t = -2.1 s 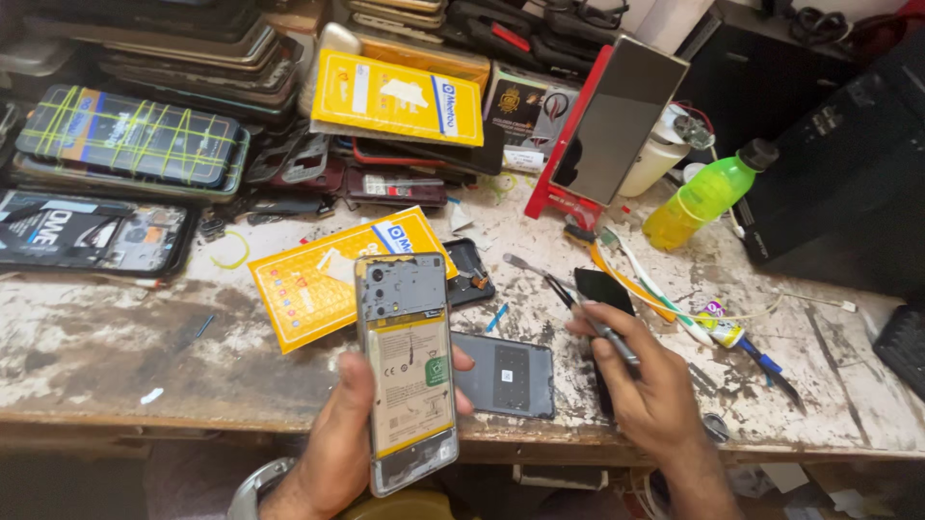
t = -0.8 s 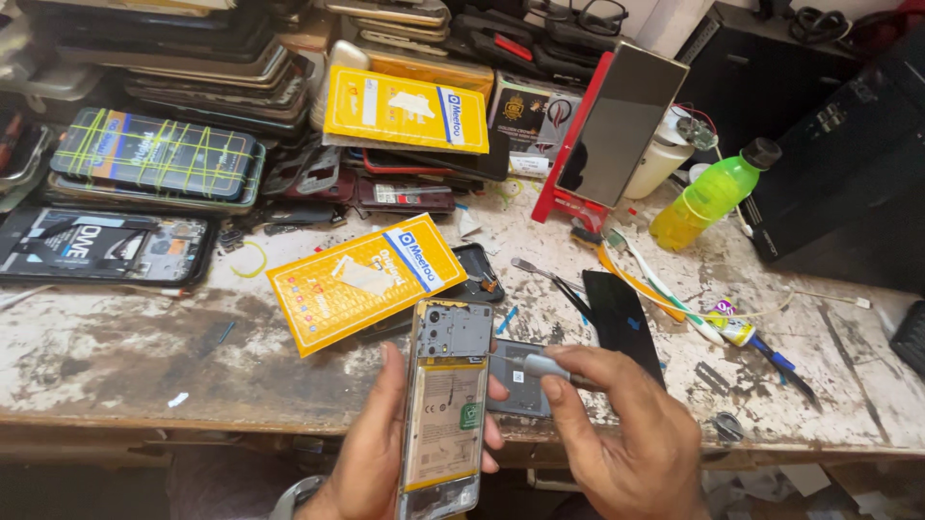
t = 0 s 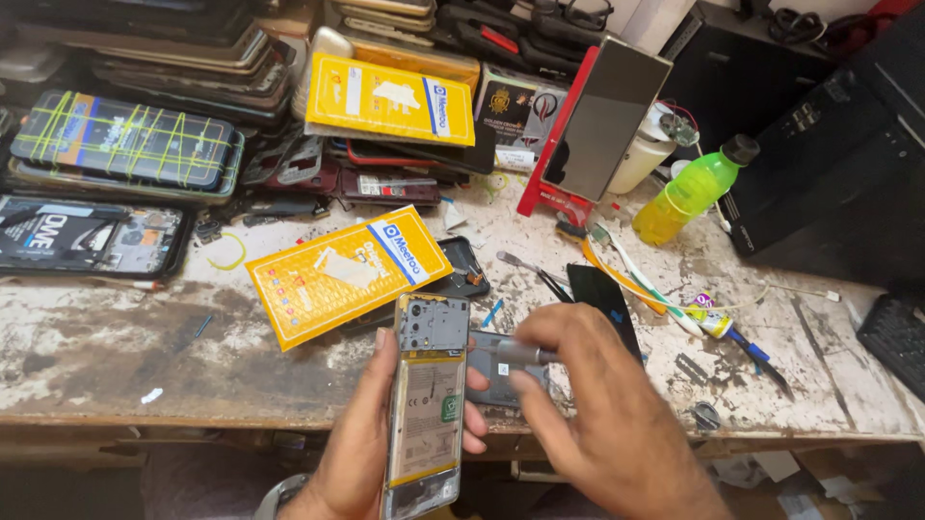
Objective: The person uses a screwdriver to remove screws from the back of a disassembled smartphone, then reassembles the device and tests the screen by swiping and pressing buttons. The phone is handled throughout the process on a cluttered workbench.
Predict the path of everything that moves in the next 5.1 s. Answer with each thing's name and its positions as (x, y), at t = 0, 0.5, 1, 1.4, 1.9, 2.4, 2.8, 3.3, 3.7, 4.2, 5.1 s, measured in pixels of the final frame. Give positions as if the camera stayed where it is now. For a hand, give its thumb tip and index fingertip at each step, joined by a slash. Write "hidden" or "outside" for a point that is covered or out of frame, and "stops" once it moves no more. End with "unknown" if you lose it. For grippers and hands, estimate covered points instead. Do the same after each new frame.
opened smartphone with exposed battery: (426, 409) (428, 410) (427, 413) (450, 431) (448, 427) (448, 430) (444, 433) (449, 428) (445, 427) (449, 430) (453, 430)
silver precision screwdriver: (523, 354) (528, 353) (532, 364) (534, 387) (526, 390) (518, 386) (502, 387) (508, 384) (563, 375) (539, 389) (487, 388)
left hand: (377, 335)/(467, 348) (380, 336)/(471, 358) (383, 341)/(468, 352) (414, 356)/(507, 389) (404, 357)/(499, 399) (407, 365)/(495, 401) (402, 368)/(490, 391) (409, 356)/(502, 403) (393, 359)/(481, 365) (405, 357)/(507, 392) (412, 363)/(495, 406)
right hand: (520, 375)/(532, 339) (514, 375)/(547, 312) (534, 379)/(538, 348) (536, 404)/(539, 369) (525, 410)/(535, 375) (513, 394)/(526, 369) (524, 430)/(515, 394) (522, 412)/(523, 387) (561, 394)/(561, 369) (547, 410)/(556, 384) (491, 409)/(500, 385)

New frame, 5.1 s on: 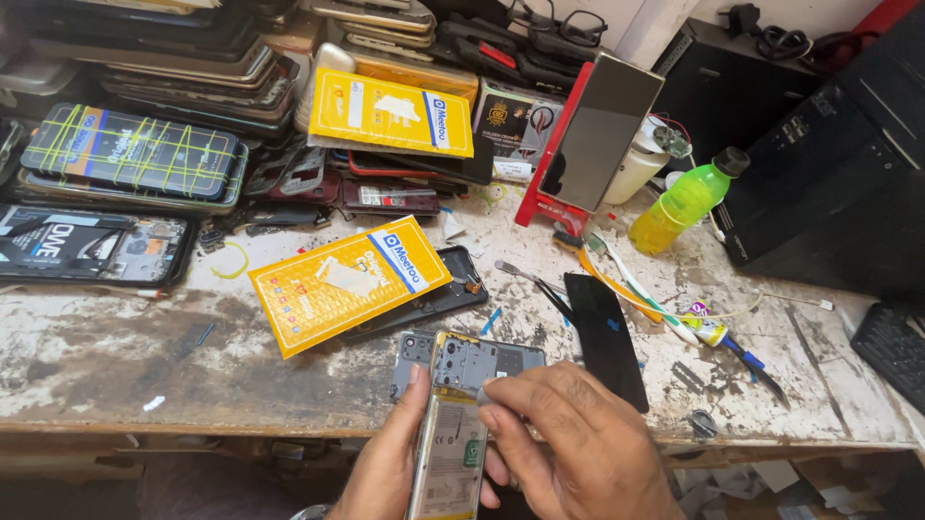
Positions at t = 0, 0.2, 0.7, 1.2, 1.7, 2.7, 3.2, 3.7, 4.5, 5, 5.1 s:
silver precision screwdriver: (487, 396) (490, 393) (494, 391) (492, 389) (562, 374) (555, 374) (549, 366) (552, 368) (569, 386) (533, 364) (531, 363)
left hand: (413, 372)/(494, 415) (410, 373)/(490, 412) (409, 371)/(491, 401) (412, 365)/(495, 408) (397, 366)/(487, 371) (403, 372)/(490, 371) (394, 377)/(479, 371) (398, 371)/(484, 375) (403, 372)/(494, 376) (410, 371)/(507, 393) (407, 373)/(500, 394)
right hand: (491, 416)/(500, 393) (484, 405)/(492, 373) (500, 396)/(501, 349) (492, 408)/(494, 371) (567, 393)/(562, 364) (556, 388)/(559, 365) (559, 384)/(557, 351) (542, 388)/(559, 349) (565, 392)/(571, 376) (534, 377)/(543, 360) (529, 374)/(543, 356)

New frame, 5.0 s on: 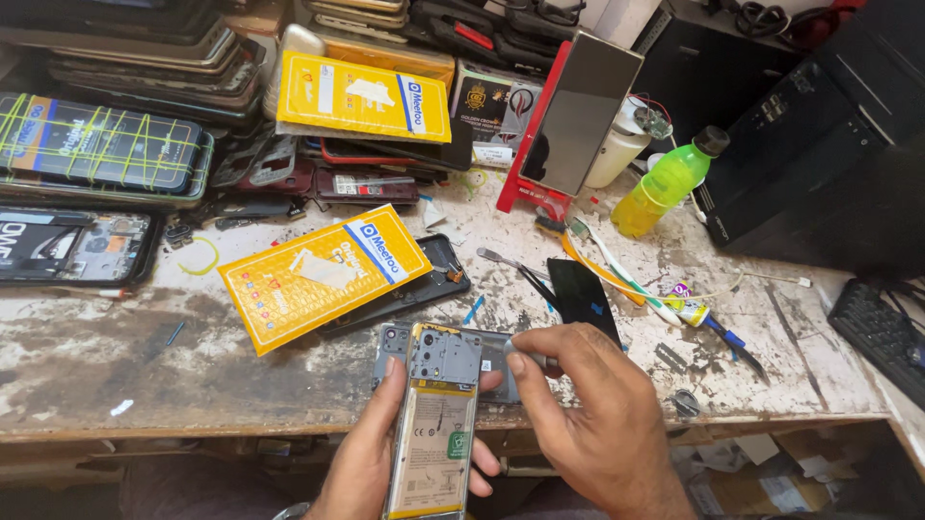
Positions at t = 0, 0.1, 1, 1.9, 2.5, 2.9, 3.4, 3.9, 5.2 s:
silver precision screwdriver: (517, 351) (515, 350) (539, 354) (502, 347) (506, 346) (516, 346) (529, 350) (543, 376) (507, 364)
left hand: (393, 362)/(493, 381) (390, 365)/(486, 382) (385, 363)/(477, 370) (393, 363)/(486, 369) (393, 368)/(486, 382) (398, 376)/(480, 370) (396, 364)/(485, 374) (401, 366)/(492, 381) (401, 371)/(491, 384)
right hand: (519, 364)/(527, 346) (514, 362)/(527, 342) (540, 363)/(539, 349) (507, 363)/(509, 341) (518, 366)/(507, 323) (521, 331)/(525, 291) (540, 369)/(537, 339) (548, 392)/(545, 365) (522, 370)/(517, 325)

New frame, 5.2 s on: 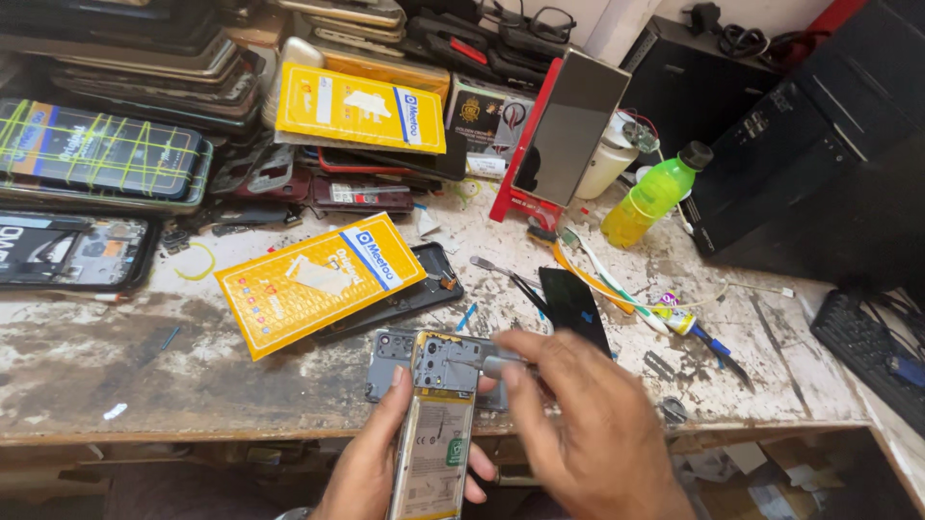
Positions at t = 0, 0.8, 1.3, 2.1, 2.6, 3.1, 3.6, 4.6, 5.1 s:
silver precision screwdriver: (500, 365) (533, 368) (506, 365) (487, 357) (501, 354) (503, 355) (544, 368) (484, 364) (489, 357)
left hand: (397, 374)/(486, 387) (384, 368)/(473, 366) (395, 368)/(486, 385) (395, 375)/(477, 379) (396, 374)/(480, 381) (398, 373)/(488, 390) (396, 365)/(488, 385) (404, 370)/(487, 410) (408, 374)/(484, 404)
right hand: (515, 372)/(510, 328) (530, 379)/(533, 358) (507, 380)/(513, 355) (506, 366)/(499, 345) (507, 357)/(507, 324) (499, 370)/(509, 353) (538, 379)/(545, 364) (483, 382)/(489, 358) (483, 372)/(494, 328)

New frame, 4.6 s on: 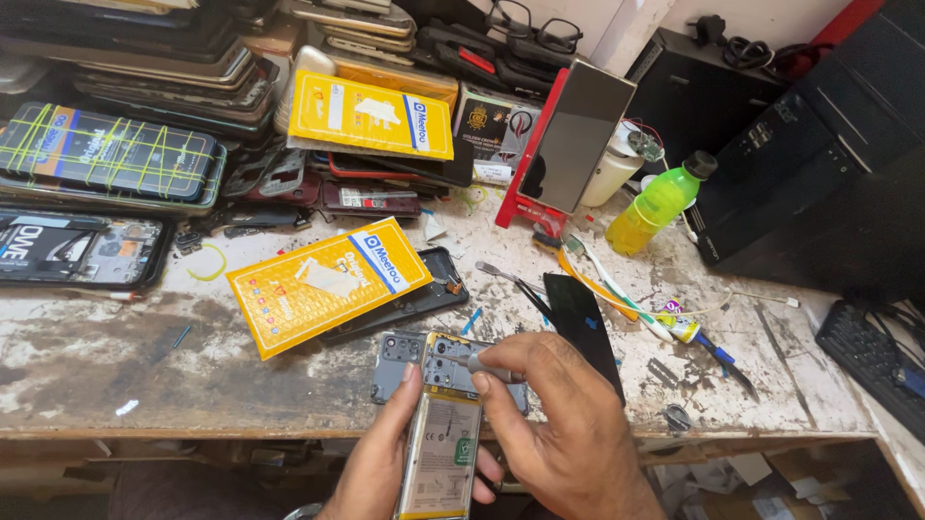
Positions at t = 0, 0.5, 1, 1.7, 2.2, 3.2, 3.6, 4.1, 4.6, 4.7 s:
silver precision screwdriver: (487, 365) (492, 358) (490, 361) (485, 364) (491, 361) (557, 367) (533, 396) (618, 321) (572, 322) (572, 321)
left hand: (408, 372)/(489, 412) (412, 376)/(487, 406) (414, 375)/(490, 401) (415, 375)/(491, 396) (412, 375)/(494, 397) (400, 367)/(495, 399) (411, 366)/(500, 389) (403, 370)/(490, 383) (399, 380)/(483, 378) (399, 380)/(483, 380)
right hand: (486, 382)/(492, 359) (486, 373)/(498, 330) (485, 377)/(499, 340) (492, 376)/(498, 351) (501, 373)/(498, 340) (554, 374)/(562, 348) (524, 405)/(533, 386) (672, 307)/(637, 311) (608, 321)/(579, 309) (596, 326)/(578, 310)

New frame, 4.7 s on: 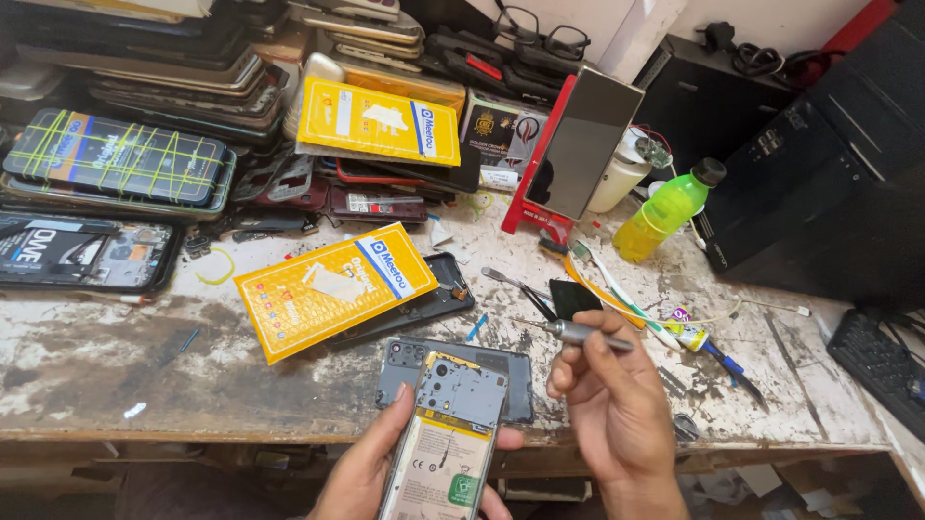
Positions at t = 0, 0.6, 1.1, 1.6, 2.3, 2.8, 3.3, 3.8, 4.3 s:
opened smartphone with exposed battery: (442, 454) (443, 455) (440, 453) (437, 459) (464, 474) (457, 464) stops
silver precision screwdriver: (577, 332) (515, 390) (499, 409) (516, 369) (493, 370) (551, 398) (537, 396) (535, 394) (535, 382)
left hand: (404, 389)/(488, 390) (404, 388)/(487, 399) (402, 391)/(483, 416) (401, 392)/(481, 398) (435, 411)/(497, 424) (423, 403)/(495, 407) (422, 405)/(500, 420) (428, 410)/(493, 419) (435, 406)/(492, 410)
right hand: (601, 338)/(583, 321) (505, 400)/(512, 373) (481, 419)/(500, 393) (517, 377)/(514, 362) (499, 376)/(495, 363) (549, 400)/(550, 387) (530, 397)/(533, 384) (509, 380)/(523, 378) (515, 370)/(521, 366)

